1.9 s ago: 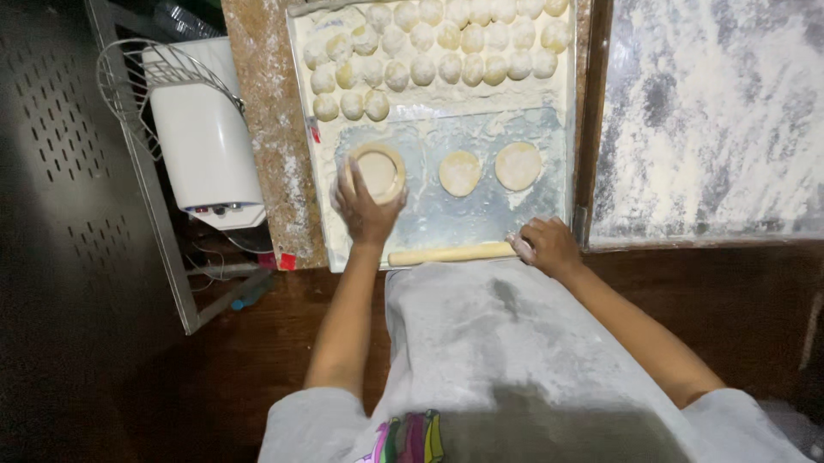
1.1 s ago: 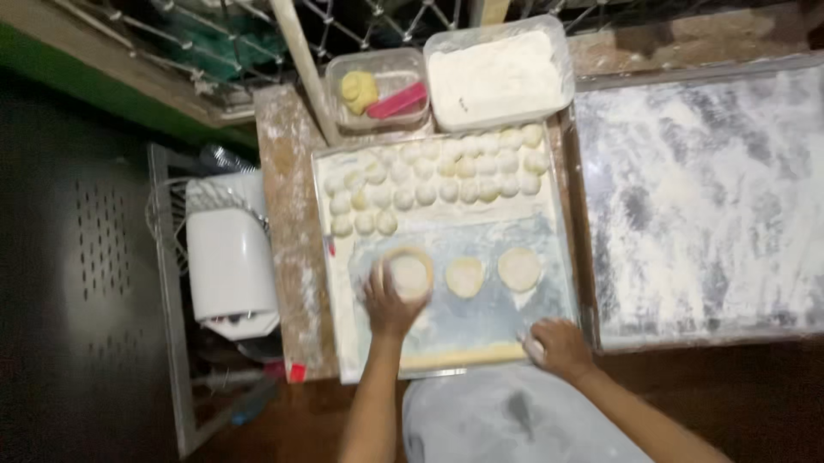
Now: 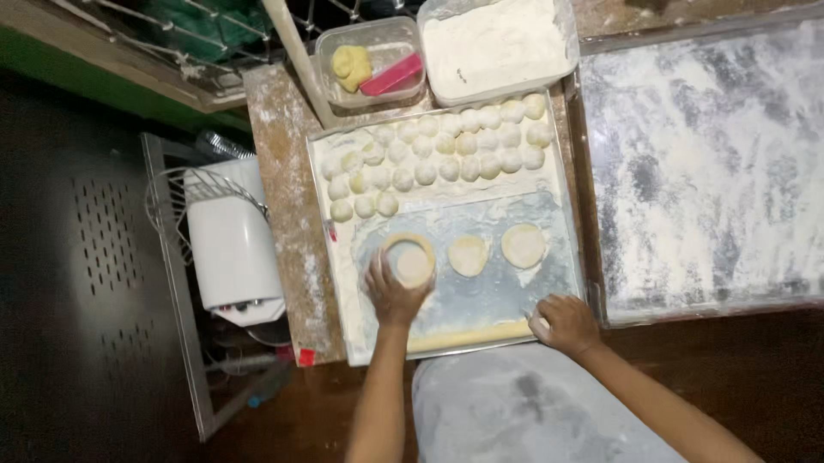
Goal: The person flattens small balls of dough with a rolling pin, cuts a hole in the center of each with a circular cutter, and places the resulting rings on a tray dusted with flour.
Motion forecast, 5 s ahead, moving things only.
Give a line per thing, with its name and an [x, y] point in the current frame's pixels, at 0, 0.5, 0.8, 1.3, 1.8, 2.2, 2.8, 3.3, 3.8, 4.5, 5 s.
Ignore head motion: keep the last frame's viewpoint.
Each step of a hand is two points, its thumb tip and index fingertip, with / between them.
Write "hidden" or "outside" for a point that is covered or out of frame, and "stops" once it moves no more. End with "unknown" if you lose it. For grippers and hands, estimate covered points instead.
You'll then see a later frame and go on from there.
wooden ring: [408, 261] [390, 251] [401, 270] [389, 256] [470, 270] [442, 259] [469, 260] [443, 239] [471, 278] [448, 243] [526, 244]
flat dough disc: [412, 266] [389, 246] [397, 275] [390, 249] [381, 254] stops
flat dough disc: [467, 255] [467, 255] [467, 255] [467, 255] [472, 267] [442, 255] [477, 261] [445, 228] [477, 283] [455, 235] [438, 237]
left hand: [435, 278]/[383, 251] [420, 265]/[362, 248] [425, 288]/[378, 259] [416, 266]/[360, 246] [484, 301]/[469, 258] [464, 283]/[430, 250] [484, 286]/[478, 242] [475, 252]/[439, 219] [493, 300]/[484, 260] [482, 260]/[443, 227] [550, 273]/[548, 227]
right hand: [532, 316]/[546, 320] [534, 330]/[547, 329] [530, 322]/[543, 319] [539, 332]/[549, 317] [533, 321]/[549, 317] [533, 325]/[545, 314] [534, 320]/[544, 311] [545, 304]/[559, 301] [532, 326]/[542, 312] [535, 329]/[544, 312] [539, 317]/[546, 313]

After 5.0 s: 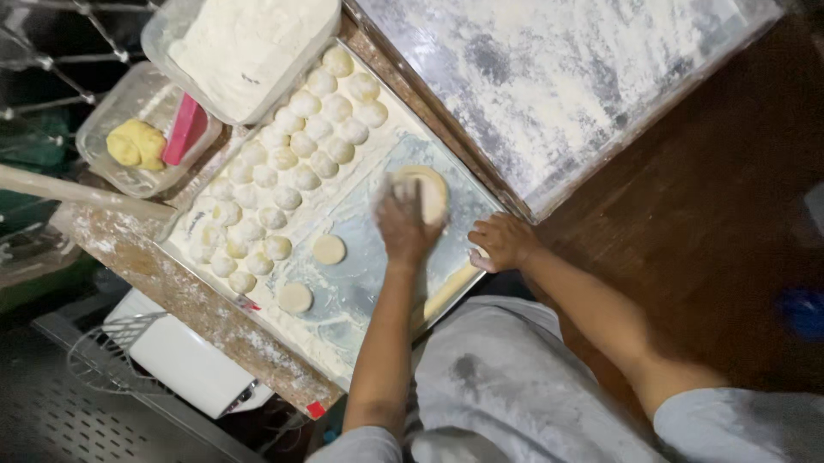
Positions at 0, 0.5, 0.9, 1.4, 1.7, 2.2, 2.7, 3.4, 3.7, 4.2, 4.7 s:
wooden ring: [418, 195] [401, 183] [404, 185] [402, 211] [442, 220] [420, 191] [417, 218] [387, 295] stops
flat dough disc: [422, 197] [398, 180] [407, 183] [397, 210] [446, 222] [420, 189] [412, 216] [396, 196] stops
small red and metal hole cutter: [249, 304] [249, 304] [249, 304] [249, 304] [249, 304] [249, 304] [249, 304] [249, 304] [270, 319] [305, 344] [297, 327]
left hand: [450, 213]/[416, 177] [430, 195]/[391, 170] [437, 194]/[395, 166] [430, 220]/[388, 190] [451, 254]/[442, 206] [446, 205]/[411, 171] [445, 228]/[407, 200] [275, 320]/[254, 316] [252, 312]/[248, 310] [295, 328]/[290, 318] [279, 323]/[283, 315]
right hand: [470, 252]/[475, 243] [483, 243]/[476, 224] [474, 256]/[477, 242] [476, 254]/[471, 240] [480, 271]/[479, 259] [481, 262]/[476, 246] [481, 254]/[475, 239] [474, 252]/[482, 247] [473, 252]/[482, 246] [471, 251]/[479, 247] [473, 251]/[478, 238]

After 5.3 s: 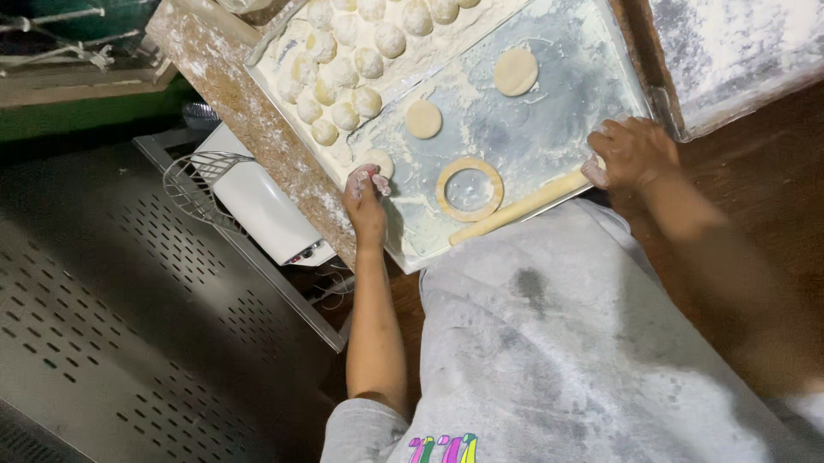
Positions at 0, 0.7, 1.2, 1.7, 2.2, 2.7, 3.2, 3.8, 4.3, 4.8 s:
flat dough disc: [424, 120] [424, 120] [424, 120] [424, 120] [424, 120] [424, 120] [424, 120] [427, 139] [438, 171] [462, 172]
flat dough disc: [515, 72] [515, 72] [515, 72] [515, 72] [515, 72] [515, 72] [513, 75] [539, 96] outside outside
small red and metal hole cutter: [381, 184] [390, 160] [422, 127] [438, 122] [523, 72] [515, 81] [464, 145] [414, 208] stops
left hand: [364, 174]/[374, 169] [380, 159]/[396, 152] [423, 121]/[438, 119] [435, 106]/[454, 101] [538, 57]/[551, 63] [525, 68]/[541, 71] [433, 136]/[420, 119] [445, 136]/[413, 132] [439, 175]/[418, 157] [452, 174]/[444, 157]
right hand: [586, 164]/[602, 148] [594, 157]/[607, 151] [593, 158]/[603, 148] [593, 160]/[604, 151] [593, 155]/[605, 147] [596, 158]/[606, 148] [525, 89]/[532, 57] [550, 98]/[528, 78] outside outside

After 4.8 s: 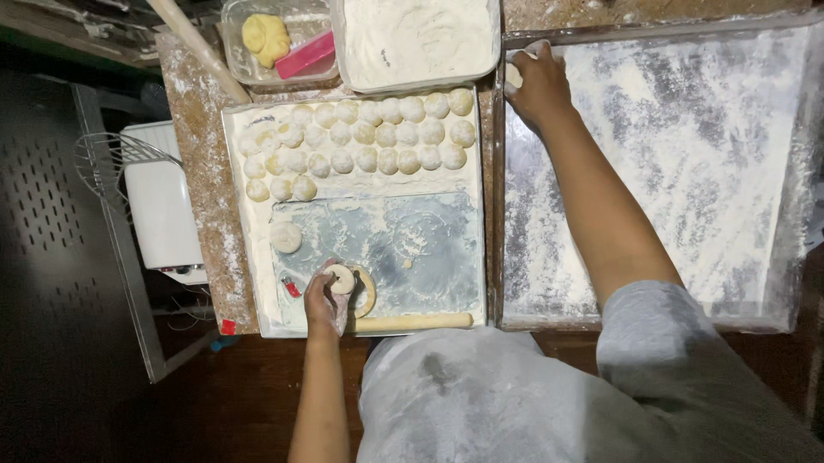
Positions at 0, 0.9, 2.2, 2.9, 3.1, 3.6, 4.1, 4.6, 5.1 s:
flat dough disc: [286, 238] [286, 238] [286, 238] [279, 246] [262, 252] [250, 272] [274, 270] [308, 249] [569, 123]
flat dough disc: [339, 279] [545, 127] [554, 70] stops
left hand: [332, 276]/[334, 260] [449, 179]/[444, 152] [270, 263]/[255, 242] [272, 255]/[265, 230] [256, 259]/[257, 232] [234, 272]/[246, 256] [257, 271]/[268, 253] [287, 251]/[301, 230] [400, 232]/[398, 207]
right hand: [507, 86]/[510, 62] [571, 116]/[555, 111] [443, 188]/[434, 158] [330, 269]/[331, 259] [319, 270]/[318, 265] [270, 251]/[267, 234] [324, 257]/[326, 253] [343, 123]/[339, 99] [596, 118]/[585, 121]

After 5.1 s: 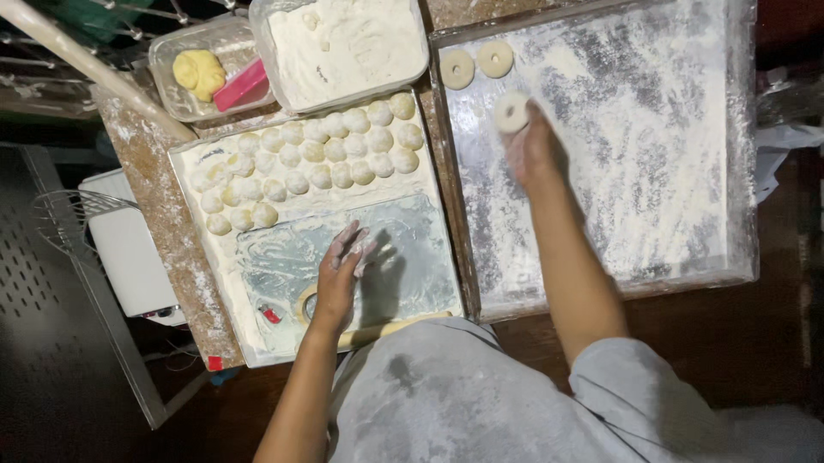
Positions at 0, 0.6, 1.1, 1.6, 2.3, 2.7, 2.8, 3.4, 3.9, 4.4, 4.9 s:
flat dough disc: [511, 113] [532, 51] [537, 57] stops
small dough ball: [250, 144] [250, 144] [250, 144] [224, 152] [201, 128] [337, 86] [333, 85] [305, 74] [326, 175] [342, 252] [342, 252]
small dough ball: [272, 139] [272, 139] [272, 139] [271, 146] [248, 147] [368, 77] [381, 73] [364, 68] [377, 164] [388, 241] [388, 241]
small dough ball: [292, 134] [292, 134] [292, 134] [292, 134] [292, 134] [292, 134] [292, 134] [292, 134] [292, 134] [265, 140] [361, 76]
left hand: [359, 248]/[356, 222] [376, 265]/[366, 244] [314, 254]/[309, 236] [258, 152]/[236, 147] [208, 131]/[189, 118] [336, 80]/[331, 73] [340, 85]/[324, 64] [313, 76]/[304, 62] [311, 199]/[301, 184] [283, 148]/[242, 125] [365, 72]/[356, 55]
right hand: [534, 105]/[527, 108] [520, 67]/[521, 42] [455, 104]/[450, 85] [276, 163]/[269, 144] [217, 157]/[225, 129] [347, 72]/[360, 66] [357, 73]/[380, 55] [346, 78]/[343, 61] [338, 236]/[328, 206] [304, 163]/[299, 149] [385, 206]/[381, 170]

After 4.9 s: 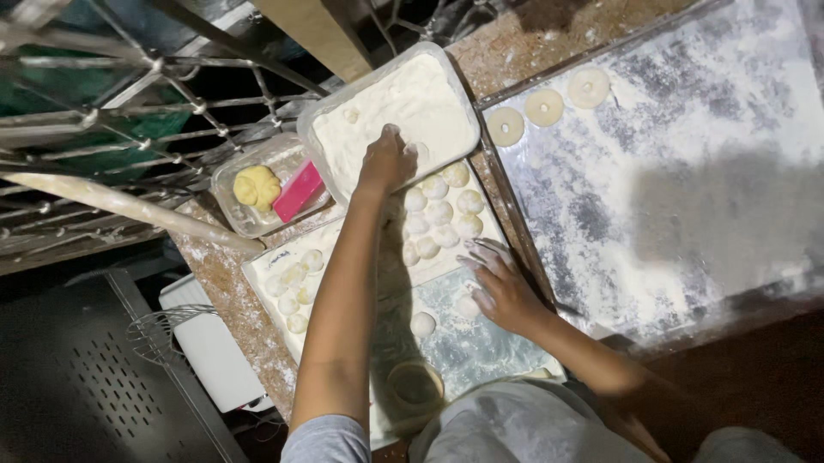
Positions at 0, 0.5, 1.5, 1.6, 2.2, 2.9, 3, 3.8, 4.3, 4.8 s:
small dough ball: [422, 324] [422, 324] [413, 342] [416, 343] [405, 352] [405, 352] [405, 352] [415, 344] [415, 354] [415, 354]
small dough ball: [467, 306] [472, 305] [480, 324] [480, 324] [482, 318] [445, 351] [450, 345] [456, 333] [458, 336] [459, 340]
small dough ball: [407, 152] [400, 136] [374, 367] [373, 368] [349, 378] [372, 370] [355, 383] [368, 363] [366, 359] [376, 363]
left hand: [412, 149]/[399, 134] [407, 142]/[407, 124] [382, 407]/[361, 383] [393, 371]/[373, 350] [384, 401]/[377, 361] [409, 394]/[393, 351] [379, 401]/[360, 361] [422, 356]/[426, 336] [390, 386]/[378, 347] [387, 381]/[385, 355]
right hand: [468, 286]/[463, 258] [486, 324]/[459, 320] [421, 366]/[403, 354] [422, 360]/[405, 345] [505, 328]/[478, 309] [457, 354]/[446, 339] [458, 344]/[451, 333] [468, 332]/[455, 316] [472, 339]/[459, 322] [470, 342]/[459, 322]

